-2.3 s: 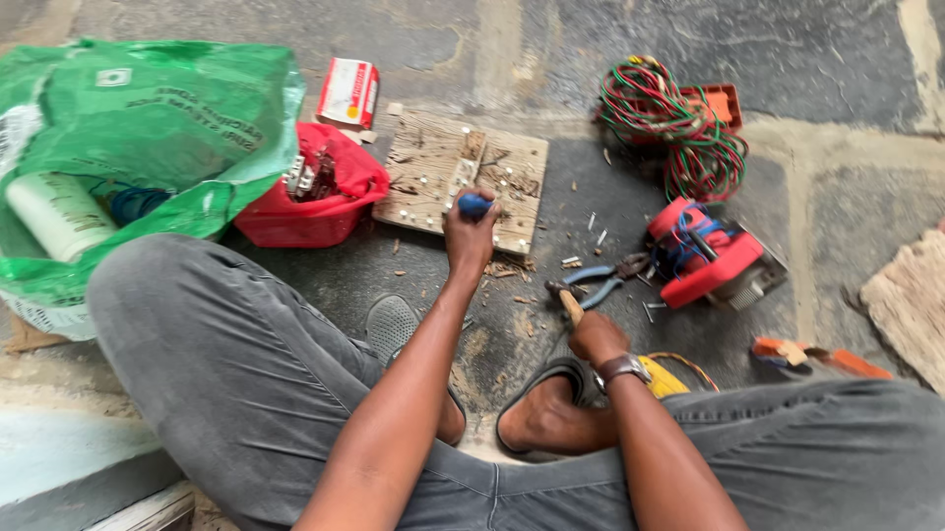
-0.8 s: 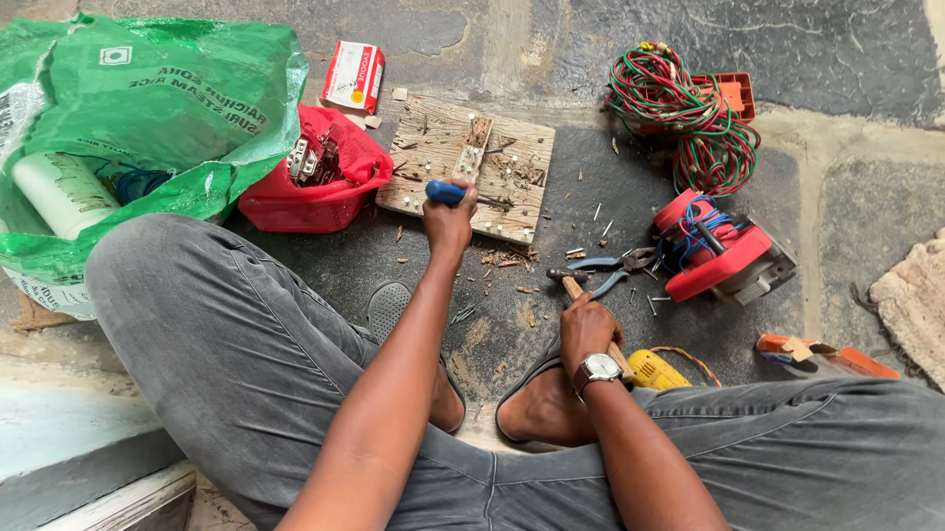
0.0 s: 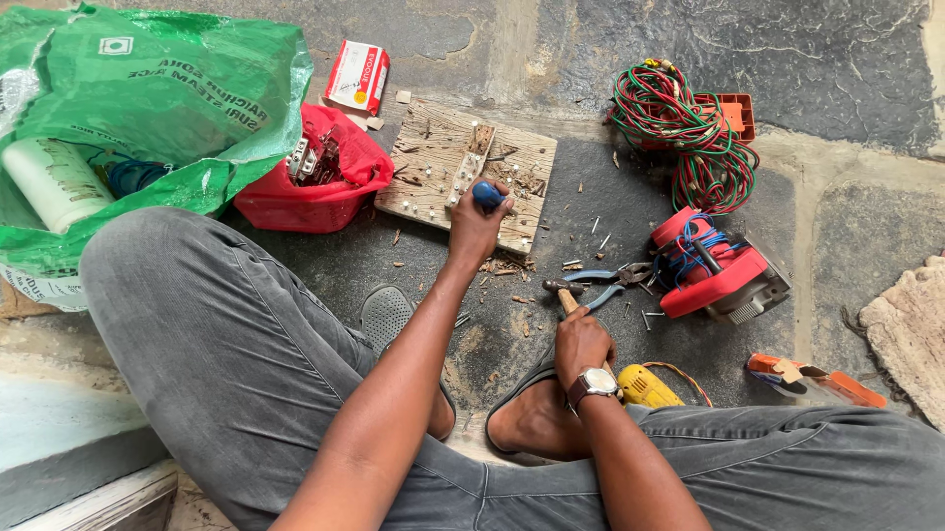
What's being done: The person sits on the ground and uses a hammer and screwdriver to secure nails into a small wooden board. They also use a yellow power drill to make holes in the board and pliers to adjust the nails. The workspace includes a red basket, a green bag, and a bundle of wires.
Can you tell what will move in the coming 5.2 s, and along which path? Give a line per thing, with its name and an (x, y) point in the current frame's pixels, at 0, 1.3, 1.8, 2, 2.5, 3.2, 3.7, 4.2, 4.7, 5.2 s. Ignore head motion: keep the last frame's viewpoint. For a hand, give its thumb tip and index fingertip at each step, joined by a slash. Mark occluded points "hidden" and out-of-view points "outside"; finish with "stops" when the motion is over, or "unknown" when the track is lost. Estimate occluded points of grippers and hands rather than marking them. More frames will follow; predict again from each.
blue-handled screwdriver: (487, 196) (536, 206) (552, 221) (559, 219) (566, 236) (509, 315) (481, 314) (427, 311) stops
wooden-handled hammer: (582, 324) (602, 242) (588, 248) (697, 267) (556, 321) (555, 380) stops
yellow power drill: (647, 389) (647, 389) (647, 389) (647, 389) (647, 389) (677, 403) (693, 366) (613, 333) (547, 259) (550, 262)
left hand: (514, 200)/(505, 193) (541, 221)/(539, 203) (552, 226)/(562, 207) (554, 232)/(564, 212) (577, 257)/(561, 260) (506, 304)/(500, 297) (588, 288)/(575, 286) (655, 273)/(666, 265) (631, 230)/(616, 242) (627, 231)/(622, 238)
right hand: (579, 332)/(589, 306) (592, 255)/(613, 268) (589, 264)/(600, 276) (628, 268)/(626, 282) (561, 348)/(567, 348) (637, 359)/(647, 387) (682, 350)/(688, 385) (625, 344)/(619, 334) (589, 291)/(590, 283) (587, 292)/(590, 289)

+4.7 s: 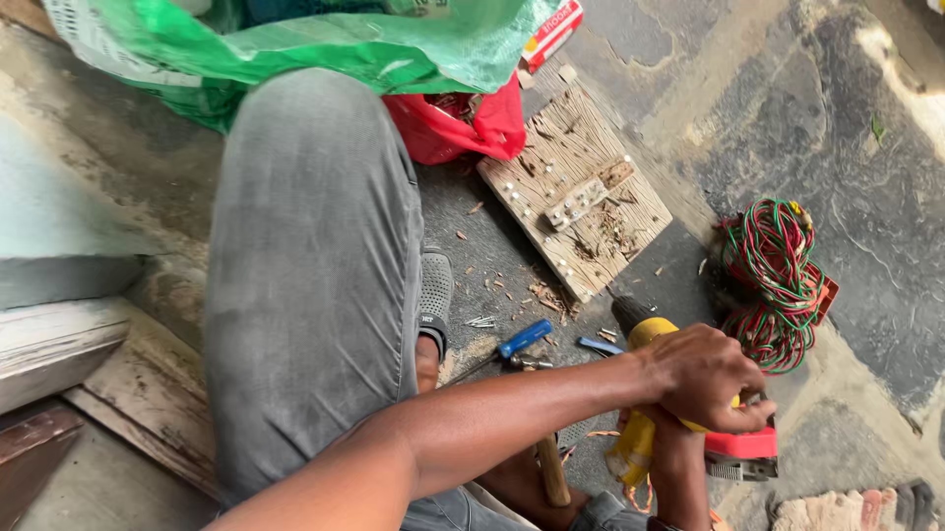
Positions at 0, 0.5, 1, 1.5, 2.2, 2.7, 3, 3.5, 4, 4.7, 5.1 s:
yellow power drill: (651, 361) (639, 350) (637, 343) (690, 312) (705, 301) (700, 314) (714, 345) (670, 334) (657, 286) (706, 302) (710, 302)
left hand: (767, 414)/(728, 399) (743, 397)/(719, 387) (741, 385)/(709, 378) (728, 237)/(695, 258) (567, 291)/(590, 280) (578, 289)/(587, 294) (576, 298)/(578, 306) (555, 273)/(569, 279) (561, 274)/(573, 283) (733, 208)/(689, 223) (730, 203)/(681, 222)
right hand: (639, 395)/(638, 384) (629, 389)/(628, 383) (628, 383)/(626, 376) (642, 313)/(630, 314) (645, 324)/(636, 321) (649, 339)/(638, 329) (653, 371)/(650, 352) (613, 348)/(611, 332) (622, 313)/(617, 306) (622, 292)/(619, 299) (619, 293)/(621, 296)

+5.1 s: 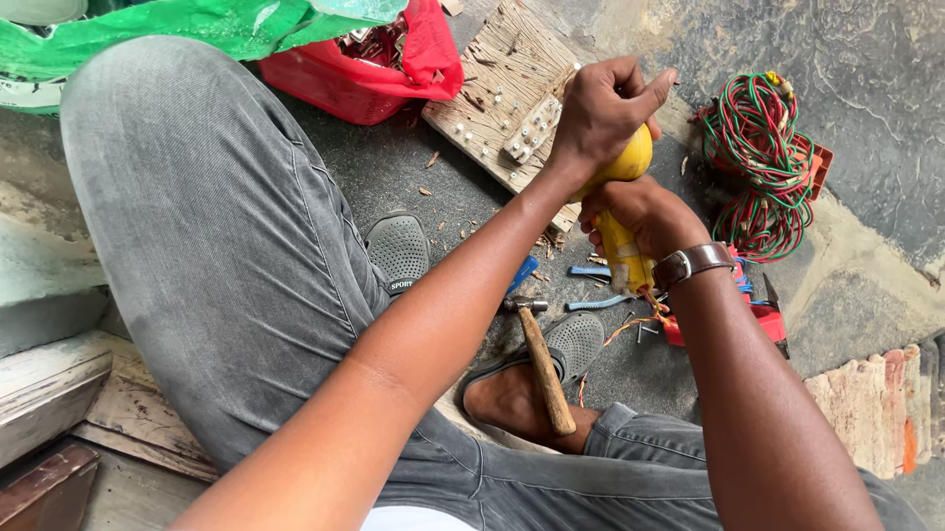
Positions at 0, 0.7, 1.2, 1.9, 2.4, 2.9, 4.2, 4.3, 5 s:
yellow power drill: (620, 180) (618, 168) (626, 179) (630, 222) (616, 204) (610, 147) (604, 153) (604, 156) (628, 177)
left hand: (675, 76)/(628, 113) (515, 137)/(523, 120) (546, 196)/(552, 200) (555, 194)/(555, 202) (560, 193)/(554, 205) (564, 187)/(573, 191) (533, 202)/(530, 190) (534, 201)/(533, 188) (536, 188)/(539, 177)
right hand: (585, 208)/(589, 210) (594, 212)/(584, 212) (600, 223)/(590, 218) (599, 254)/(597, 230) (586, 231)/(584, 217) (592, 186)/(590, 182) (586, 192)/(582, 191) (585, 196)/(582, 194) (609, 210)/(600, 198)

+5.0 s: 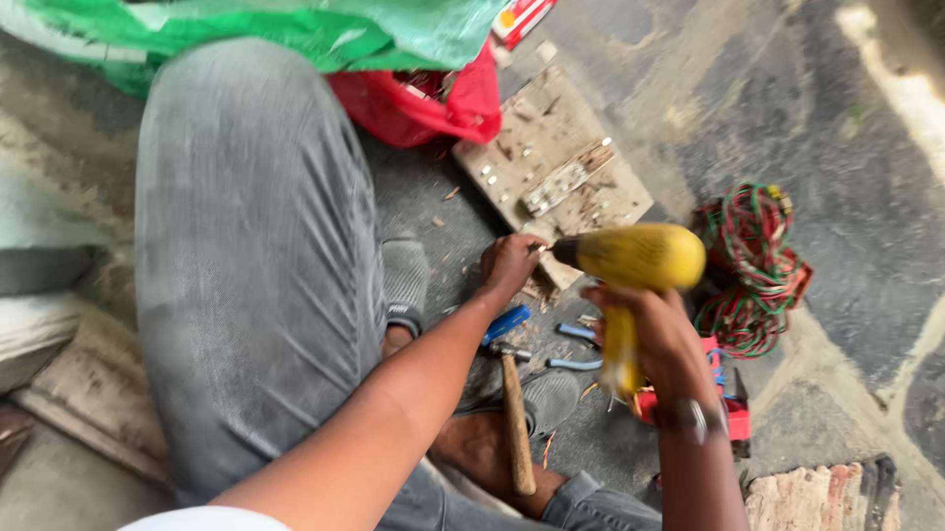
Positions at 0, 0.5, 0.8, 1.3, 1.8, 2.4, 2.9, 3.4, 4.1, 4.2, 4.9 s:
yellow power drill: (635, 268) (623, 403) (655, 371) (631, 325) (615, 320) (642, 344) (549, 354) (510, 358) (511, 361) (515, 364) (506, 363)
blue-handled pliers: (579, 348) (579, 348) (579, 348) (579, 348) (579, 348) (579, 348) (579, 348) (579, 374) (604, 371) (650, 344) (558, 285)
left hand: (541, 252)/(545, 242) (564, 261)/(559, 276) (565, 277)/(572, 289) (579, 197)/(576, 208) (578, 208)/(570, 212) (556, 221)/(554, 236) (485, 265)/(476, 276) (510, 354)/(482, 330) (516, 357)/(507, 315) (561, 327)/(545, 306) (517, 283)/(493, 299)
right hand: (611, 297)/(604, 281) (588, 430)/(591, 411) (610, 381)/(616, 363) (600, 335)/(600, 325) (587, 334)/(584, 324) (613, 355)/(620, 344) (542, 380)/(586, 352) (563, 360)/(567, 375) (600, 367)/(604, 376) (622, 356)/(629, 351) (554, 296)/(547, 279)

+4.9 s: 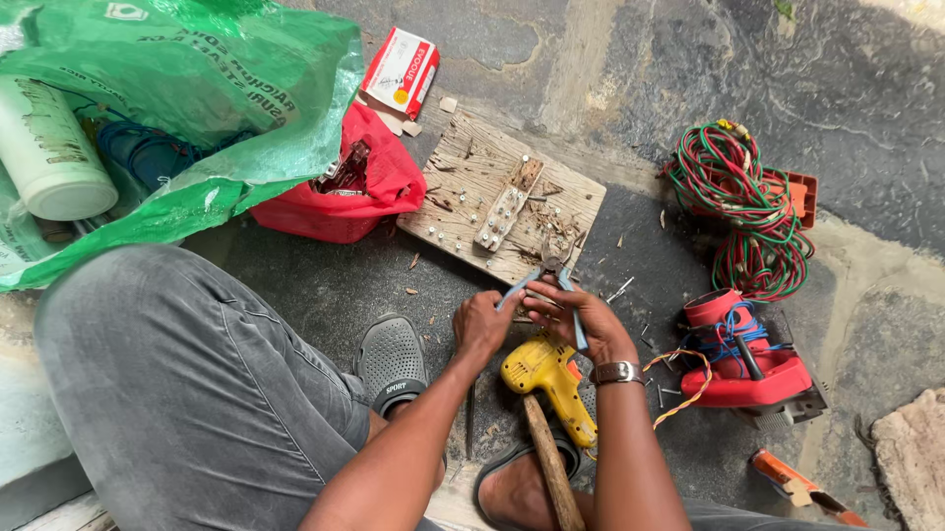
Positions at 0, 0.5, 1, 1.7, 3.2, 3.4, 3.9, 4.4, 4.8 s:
blue-handled pliers: (551, 280) (536, 269) (537, 270) (555, 275) (565, 258) (562, 261) (546, 283) (532, 228) (537, 208)
left hand: (519, 293)/(507, 316) (516, 277)/(508, 300) (514, 266)/(496, 300) (497, 228)/(505, 236) (502, 234)/(500, 255) (495, 234)/(496, 253) (505, 229)/(521, 240) (458, 228)/(475, 245) (433, 222)/(457, 234)
right hand: (552, 291)/(544, 278) (532, 285)/(518, 276) (520, 290)/(520, 293) (560, 302)/(557, 291) (557, 266)/(551, 271) (549, 269)/(546, 274) (583, 310)/(580, 304) (537, 237)/(524, 238) (545, 219)/(538, 227)

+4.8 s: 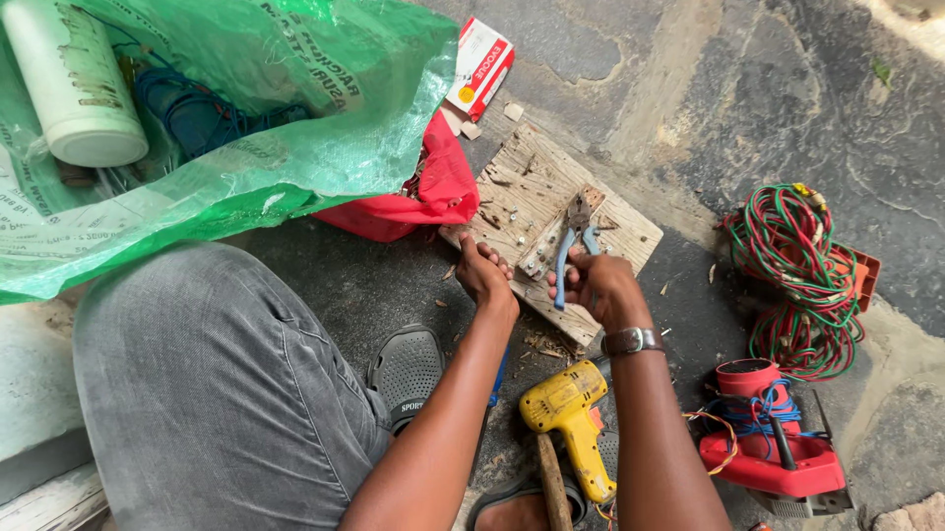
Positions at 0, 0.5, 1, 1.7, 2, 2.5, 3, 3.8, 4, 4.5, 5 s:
yellow power drill: (567, 404) (567, 404) (567, 404) (567, 404) (567, 404) (567, 404) (567, 404) (567, 404) (567, 404) (577, 414) (565, 374)
blue-handled pliers: (576, 243) (591, 264) (597, 313) (633, 276) (662, 348) outside outside outside (657, 452) (646, 386) (651, 385)
left hand: (460, 234)/(483, 253) (496, 226)/(516, 237) (543, 249)/(557, 268) (515, 245)/(525, 261) (561, 257)/(572, 282) (631, 360)/(632, 376) (657, 438)/(654, 447) (644, 465)/(639, 433) outside (571, 439)/(567, 409) (546, 391)/(541, 369)
right hand: (581, 255)/(571, 261) (590, 270)/(591, 294) (607, 354)/(614, 339) (641, 282)/(647, 271) (702, 373)/(681, 328) outside outside outside (677, 431)/(671, 435) (607, 422)/(622, 424) (580, 431)/(591, 427)

